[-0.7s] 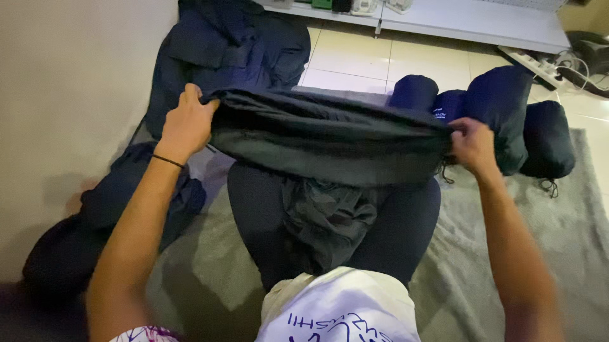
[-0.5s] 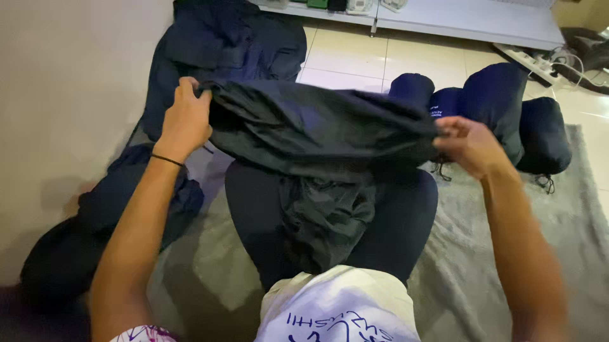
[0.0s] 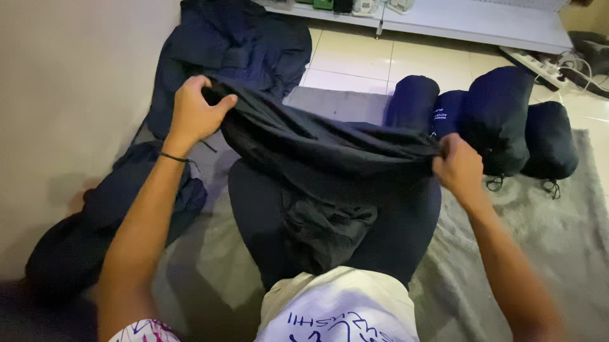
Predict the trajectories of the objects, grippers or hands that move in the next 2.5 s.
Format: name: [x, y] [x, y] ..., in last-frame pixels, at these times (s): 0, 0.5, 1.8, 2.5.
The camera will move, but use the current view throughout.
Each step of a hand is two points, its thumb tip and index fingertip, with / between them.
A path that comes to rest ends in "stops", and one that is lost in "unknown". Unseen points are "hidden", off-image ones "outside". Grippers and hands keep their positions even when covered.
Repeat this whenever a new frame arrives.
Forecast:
dark gray garment: [324, 152] [348, 130] [357, 120] [352, 130]
left hand: [231, 99]/[213, 94] [190, 107]/[189, 88] [206, 103]/[190, 96] [218, 92]/[204, 96]
right hand: [437, 158]/[439, 146] [496, 147]/[508, 146] [531, 130]/[546, 123] [511, 142]/[482, 132]

